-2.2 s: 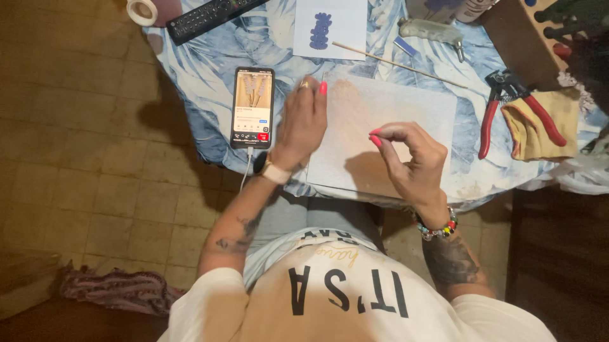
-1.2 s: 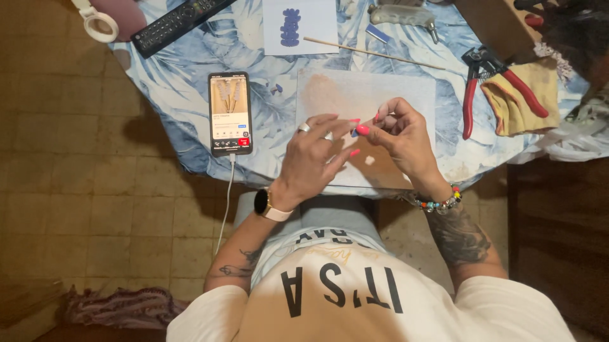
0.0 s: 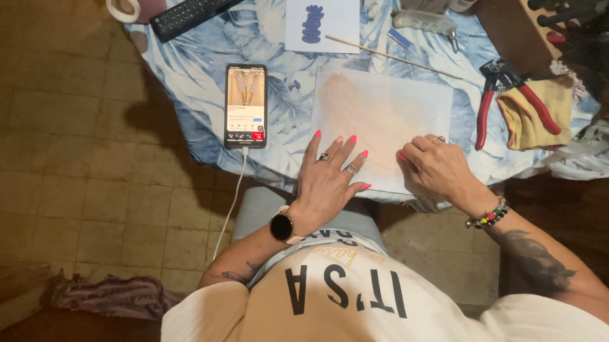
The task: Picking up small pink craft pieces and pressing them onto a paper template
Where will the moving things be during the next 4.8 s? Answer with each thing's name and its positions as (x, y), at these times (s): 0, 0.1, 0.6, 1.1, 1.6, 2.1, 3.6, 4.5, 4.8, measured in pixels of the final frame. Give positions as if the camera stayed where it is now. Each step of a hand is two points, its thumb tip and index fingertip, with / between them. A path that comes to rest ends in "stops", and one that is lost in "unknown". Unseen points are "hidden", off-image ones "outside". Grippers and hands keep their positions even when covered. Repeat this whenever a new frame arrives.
left hand: (370, 183)/(366, 155) (371, 186)/(365, 155) (370, 194)/(362, 157) (370, 198)/(363, 155) (371, 201)/(366, 155) (371, 201)/(366, 154) (367, 205)/(362, 157) (372, 211)/(368, 159) (385, 187)/(373, 148)
right hand: (403, 159)/(410, 160) (397, 157)/(406, 159) (354, 119)/(360, 119) (355, 123)/(362, 123) (414, 169)/(419, 169) (347, 103)/(355, 105) (337, 108)/(345, 107) (406, 162)/(410, 161) (412, 139)/(413, 141)

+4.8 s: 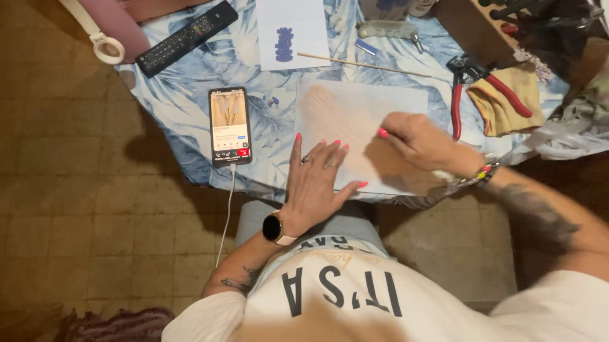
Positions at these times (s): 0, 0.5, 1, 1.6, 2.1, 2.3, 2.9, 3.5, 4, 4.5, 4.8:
left hand: (363, 185)/(347, 149) (357, 158)/(348, 138) (351, 152)/(348, 146) (357, 179)/(348, 161) (357, 206)/(353, 170) (356, 208)/(350, 170) (357, 209)/(350, 170) (356, 210)/(351, 167) stops
right hand: (384, 138)/(386, 139) (355, 139)/(358, 156) (360, 142)/(364, 166) (368, 154)/(373, 159) (331, 124)/(339, 126) (325, 122)/(333, 120) (315, 114)/(323, 115) (359, 151)/(365, 151) (380, 162)/(387, 164) (316, 113)/(322, 115) (391, 170)/(393, 162)

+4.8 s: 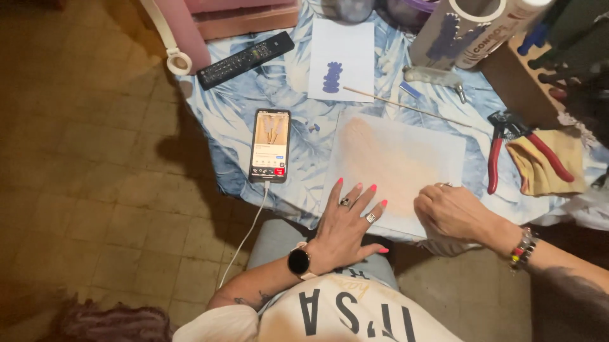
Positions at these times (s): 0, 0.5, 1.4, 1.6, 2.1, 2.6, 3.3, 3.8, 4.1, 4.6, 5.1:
small blue mosaic piece: hidden hidden (376, 167) (375, 166) hidden hidden hidden hidden hidden (381, 187) (391, 201)
left hand: (386, 251)/(385, 204) (388, 250)/(385, 205) (378, 181)/(373, 156) (379, 178)/(375, 157) (377, 182)/(380, 178) (378, 227)/(377, 200) (374, 226)/(373, 197) (375, 226)/(373, 200) (380, 227)/(376, 200) (387, 193)/(384, 186) (391, 209)/(393, 196)
right hand: (423, 214)/(426, 207) (378, 179)/(387, 175) (382, 168)/(374, 184) (380, 167)/(371, 180) (380, 175)/(377, 190) (411, 203)/(416, 205) (413, 207)/(419, 211) (375, 179)/(381, 176) (439, 188)/(438, 189) (387, 188)/(379, 197) (394, 197)/(395, 209)

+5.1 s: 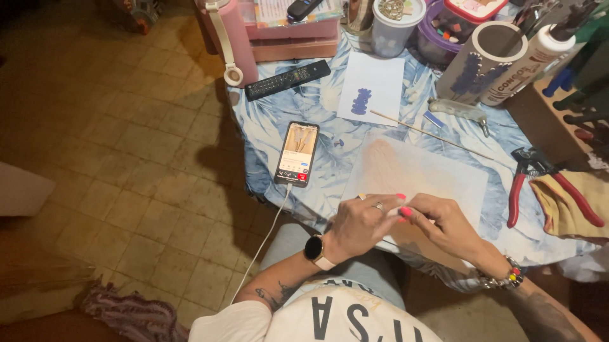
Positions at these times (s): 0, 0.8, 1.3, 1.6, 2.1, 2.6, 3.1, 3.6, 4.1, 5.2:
small blue mosaic piece: (400, 211) hidden hidden hidden hidden hidden hidden hidden hidden (393, 191)
left hand: (399, 218)/(402, 206) (391, 250)/(391, 216) (392, 255)/(390, 216) (391, 254)/(391, 215) (392, 259)/(391, 216) (392, 260)/(391, 215) (391, 259)/(390, 215) (389, 259)/(389, 215) (390, 262)/(389, 216) (393, 193)/(398, 187)
right hand: (404, 208)/(403, 221) (383, 165)/(388, 176) (404, 205)/(404, 208) (384, 177)/(393, 188) (396, 190)/(392, 194) (438, 228)/(438, 229) (388, 196)/(395, 199) (383, 178)/(385, 180) (443, 213)/(448, 214) (399, 185)/(387, 190)

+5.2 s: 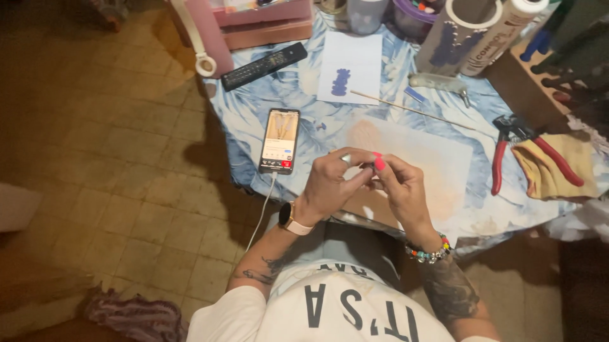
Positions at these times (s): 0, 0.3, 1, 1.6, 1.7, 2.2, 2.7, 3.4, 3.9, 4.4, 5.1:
left hand: (371, 167)/(376, 161) (376, 164)/(374, 151) (375, 167)/(376, 158) (370, 169)/(372, 157) (367, 172)/(369, 155) (371, 210)/(368, 187) stops
right hand: (378, 159)/(367, 166) (379, 157)/(364, 158) (378, 158)/(363, 163) (370, 163)/(358, 169) (370, 162)/(358, 170) (402, 194)/(412, 196) (352, 143)/(360, 149) (356, 156)/(362, 159) (412, 204)/(412, 202) (388, 194)/(391, 192) (388, 187)/(392, 185)

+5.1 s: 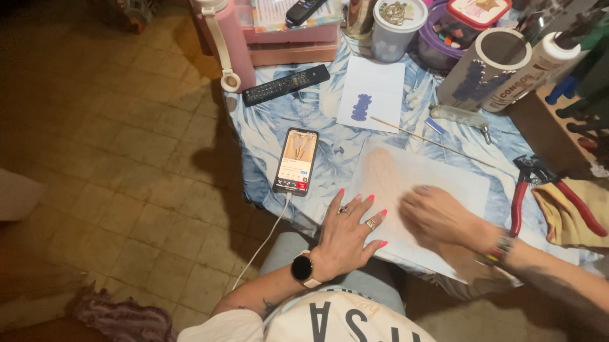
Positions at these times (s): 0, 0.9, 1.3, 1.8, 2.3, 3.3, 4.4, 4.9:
left hand: (384, 242)/(384, 216) (381, 243)/(383, 214) (390, 195)/(389, 166) (389, 190)/(391, 176) (390, 192)/(394, 182) (389, 247)/(389, 223) (385, 246)/(386, 221) (385, 245)/(385, 220)
right hand: (404, 221)/(409, 219) (449, 217)/(463, 223) (399, 176)/(388, 190) (394, 179)/(379, 191) (397, 179)/(382, 191) (379, 180)/(386, 179) (409, 205)/(412, 205) (371, 190)/(368, 185)

